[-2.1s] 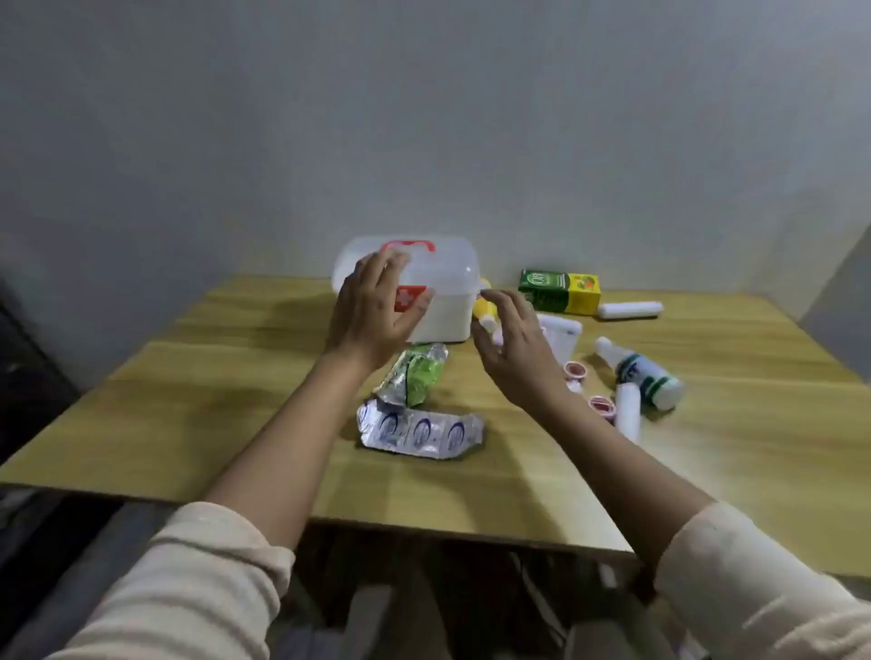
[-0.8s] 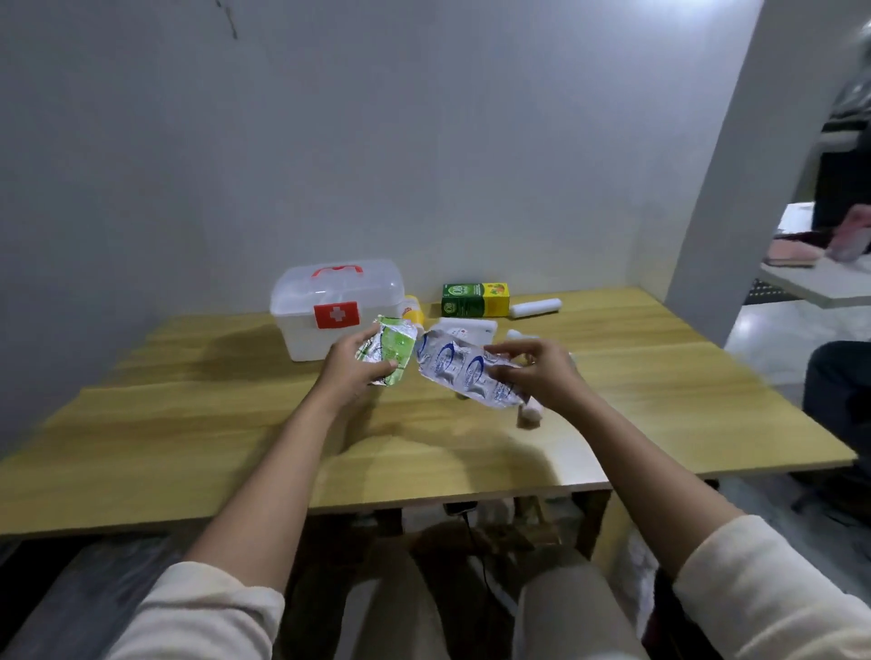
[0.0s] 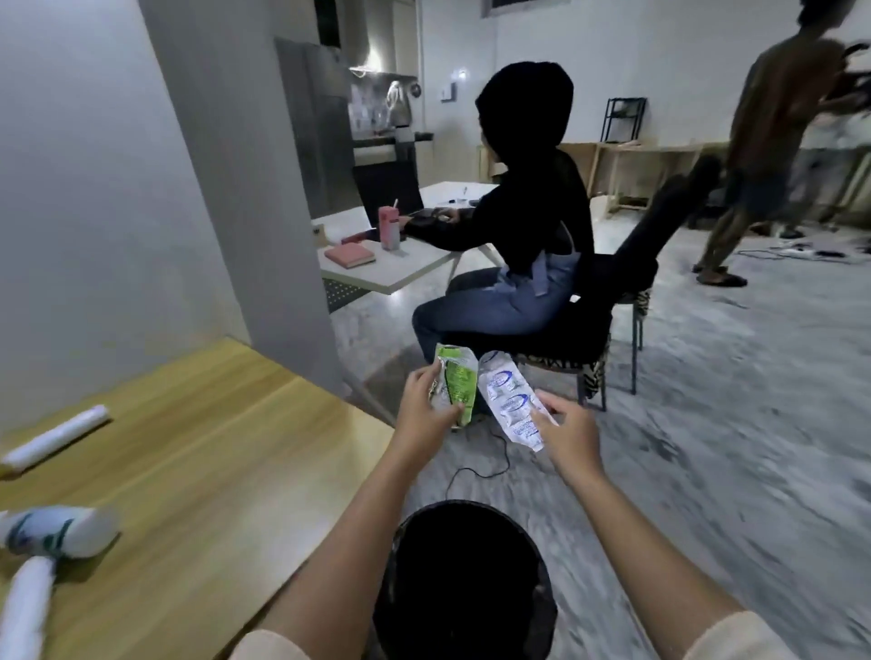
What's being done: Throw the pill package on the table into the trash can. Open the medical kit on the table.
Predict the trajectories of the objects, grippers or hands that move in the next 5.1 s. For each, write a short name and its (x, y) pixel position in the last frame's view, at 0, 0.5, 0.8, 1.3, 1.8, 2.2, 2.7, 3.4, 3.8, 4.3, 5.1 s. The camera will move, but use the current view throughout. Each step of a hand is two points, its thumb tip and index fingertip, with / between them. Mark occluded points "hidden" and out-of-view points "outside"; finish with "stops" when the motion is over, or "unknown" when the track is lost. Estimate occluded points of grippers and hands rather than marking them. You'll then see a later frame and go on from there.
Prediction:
green pill package: (457, 382) (463, 564) (449, 594) (443, 643) (443, 643) hidden hidden hidden hidden hidden hidden
silver and blue pill package: (514, 401) (506, 577) (484, 607) (480, 644) (480, 644) hidden hidden hidden hidden hidden hidden
left hand: (465, 408)/(443, 366) (463, 576)/(450, 540) (448, 596)/(444, 575) (462, 543)/(445, 524) (440, 429)/(427, 404) (40, 389)/(12, 343) outside outside outside outside outside
right hand: (537, 417)/(537, 400) (526, 584)/(520, 563) (502, 601)/(500, 586) (515, 559)/(512, 544) (488, 420)/(481, 398) (151, 350)/(148, 320) outside outside outside outside outside

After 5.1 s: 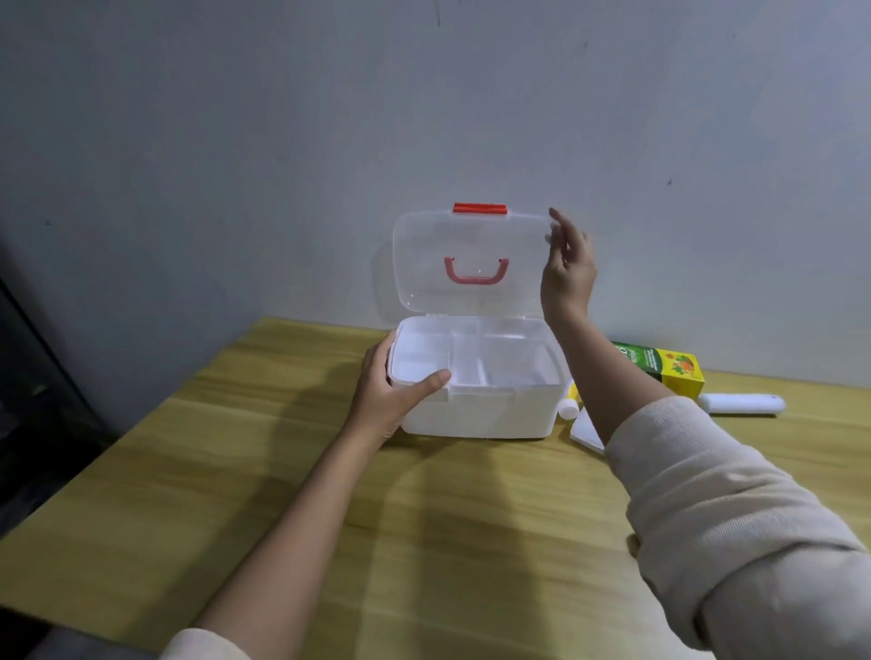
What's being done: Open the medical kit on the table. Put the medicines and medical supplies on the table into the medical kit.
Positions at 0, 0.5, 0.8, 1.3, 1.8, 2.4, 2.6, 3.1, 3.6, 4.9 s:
green and yellow medicine box: (659, 369) (659, 369) (659, 369) (639, 372) (606, 323) (507, 367) (499, 370) (501, 382) (507, 384) (511, 396)
flat white packet: (587, 431) (587, 431) (587, 431) (587, 431) (587, 431) (587, 431) (587, 431) (587, 431) (587, 431) (636, 432)
left hand: (450, 373)/(404, 328) (447, 385)/(400, 334) (457, 391)/(403, 334) (451, 392)/(391, 335) (453, 393)/(403, 333) (454, 391)/(408, 337) (455, 392)/(411, 338) (455, 392)/(411, 340) (456, 387)/(411, 344) (456, 381)/(404, 356)
right hand: (558, 230)/(548, 218) (558, 287)/(557, 272) (568, 298)/(564, 285) (625, 389)/(645, 353) (587, 338)/(612, 294) (494, 385)/(496, 334) (491, 390)/(490, 344) (511, 390)/(492, 371) (507, 380)/(499, 366) (642, 463)/(665, 429)

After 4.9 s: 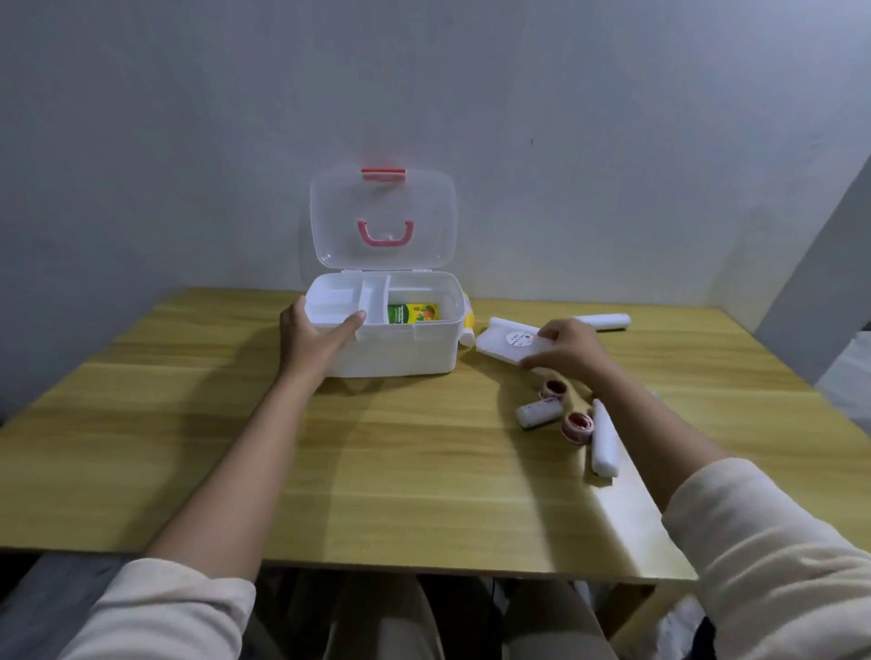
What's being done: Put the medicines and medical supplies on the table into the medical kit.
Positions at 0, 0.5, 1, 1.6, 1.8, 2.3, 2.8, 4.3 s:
flat white packet: (514, 343) (439, 281) (401, 299) (400, 301) stops
long white gauze roll: (602, 323) (602, 323) (602, 323) (602, 323) (602, 323) (602, 323) (602, 323) (503, 326)
long white gauze roll: (514, 327) (514, 327) (514, 327) (514, 327) (514, 327) (514, 327) (514, 327) (493, 330)
left hand: (364, 312)/(320, 299) (382, 329)/(334, 290) (376, 334)/(330, 291) (377, 333)/(329, 292) stops
right hand: (518, 365)/(537, 340) (449, 308)/(460, 272) (410, 325)/(417, 308) (406, 325)/(428, 304) (409, 321)/(427, 309) (406, 318)/(420, 316) (416, 302)/(429, 306) (491, 345)/(503, 336)

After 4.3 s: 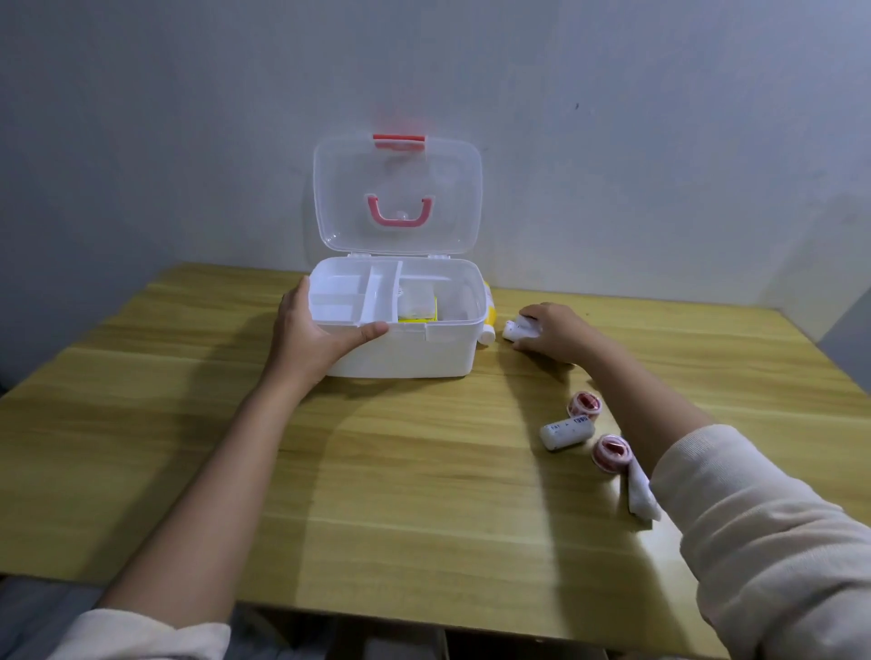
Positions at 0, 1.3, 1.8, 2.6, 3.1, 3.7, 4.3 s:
long white gauze roll: (528, 324) (450, 261) (464, 281) stops
long white gauze roll: (519, 332) (446, 282) (458, 297) stops
yellow bottle with white cap: (489, 321) (489, 321) (489, 321) (489, 321) (491, 320) (505, 301) (483, 217)
right hand: (513, 345)/(527, 334) (437, 273)/(444, 242) (448, 288)/(453, 265) (466, 285)/(467, 265) (487, 326)/(507, 306) (529, 300)/(523, 306) (524, 178)/(522, 183)

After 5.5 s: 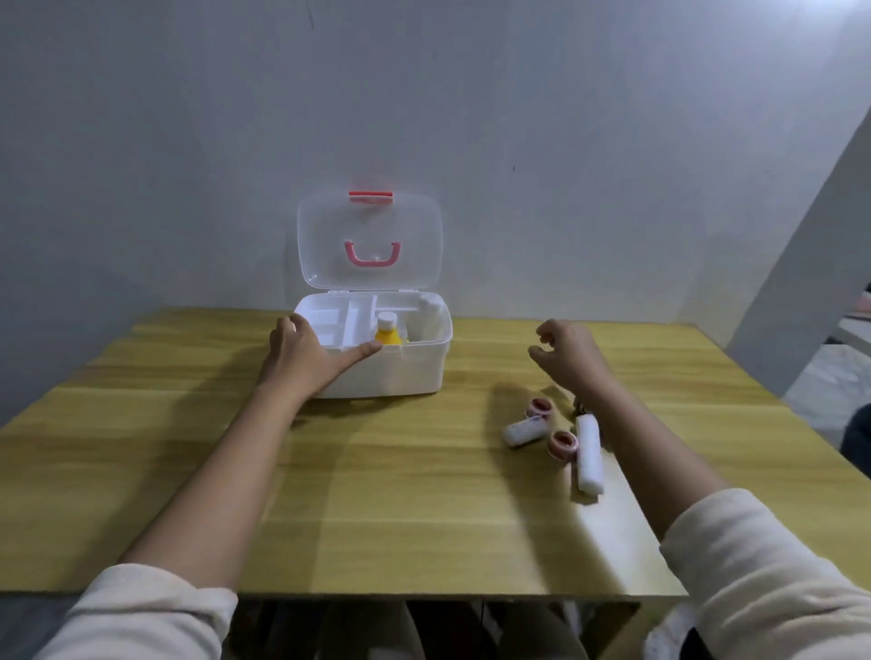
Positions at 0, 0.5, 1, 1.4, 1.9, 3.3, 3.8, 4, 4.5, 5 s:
white bottle with green label: (598, 397) (574, 379) (460, 265) (415, 320) (410, 329) (425, 326) stops
long white gauze roll: (588, 453) (588, 453) (588, 453) (588, 453) (588, 453) hidden hidden hidden (491, 406) (427, 341)
short white bandage roll: (525, 430) (525, 430) (525, 430) (525, 430) (525, 430) (525, 430) (525, 430) (508, 429) (483, 415) (413, 346)
right hand: (529, 346)/(536, 331) (555, 367)/(562, 374) (463, 240)/(465, 249) (401, 311)/(414, 308) (399, 329)/(405, 312) (553, 427)/(574, 420) (504, 442)/(501, 404) (505, 432)/(494, 402) (483, 419)/(479, 384) (410, 351)/(411, 325)

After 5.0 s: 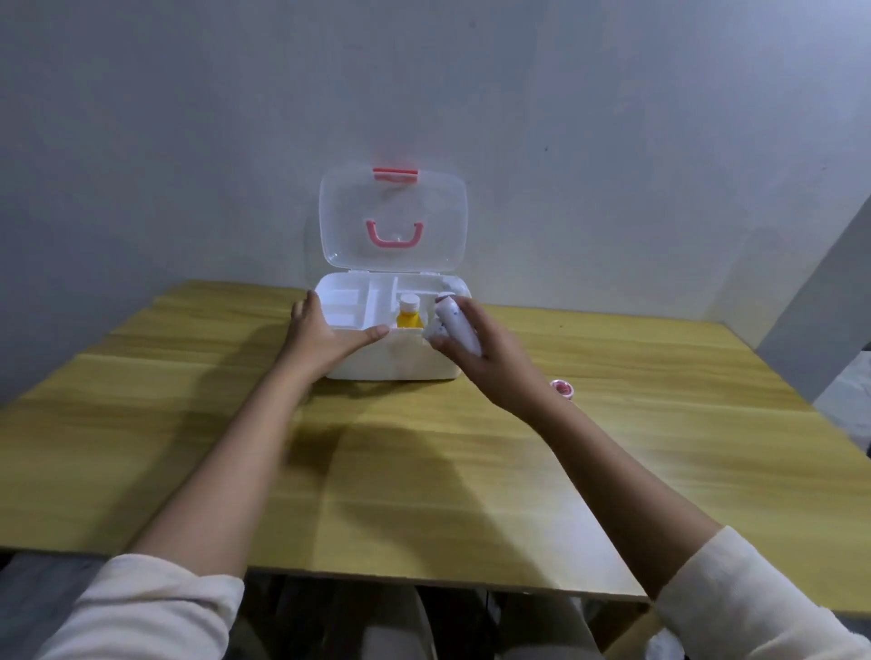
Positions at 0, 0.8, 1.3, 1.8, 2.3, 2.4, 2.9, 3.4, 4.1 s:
long white gauze roll: (459, 325) (366, 267) (360, 277) (374, 285) (378, 295) (379, 297) (385, 306) (385, 306) hidden
short white bandage roll: (437, 331) (355, 306) (339, 316) stops
red and white tape roll: (561, 389) (561, 389) (561, 389) (561, 389) (561, 389) (561, 389) (558, 379) (555, 368) (343, 275)
red and white tape roll: (575, 423) (575, 423) (575, 423) (575, 423) (575, 423) (575, 423) (567, 401) (559, 379) (351, 280)
left hand: (387, 327)/(326, 295) (365, 339)/(316, 290) (361, 338)/(319, 288) (359, 337)/(315, 291) (360, 337)/(314, 291) (359, 335)/(313, 292) (365, 338)/(316, 292) stops
right hand: (434, 335)/(436, 308) (343, 265)/(361, 262) (357, 288)/(355, 296) (368, 297)/(364, 282) (378, 310)/(375, 310) (377, 308)/(370, 299) (541, 374)/(546, 350) (537, 365)/(540, 352) (327, 283)/(333, 270)

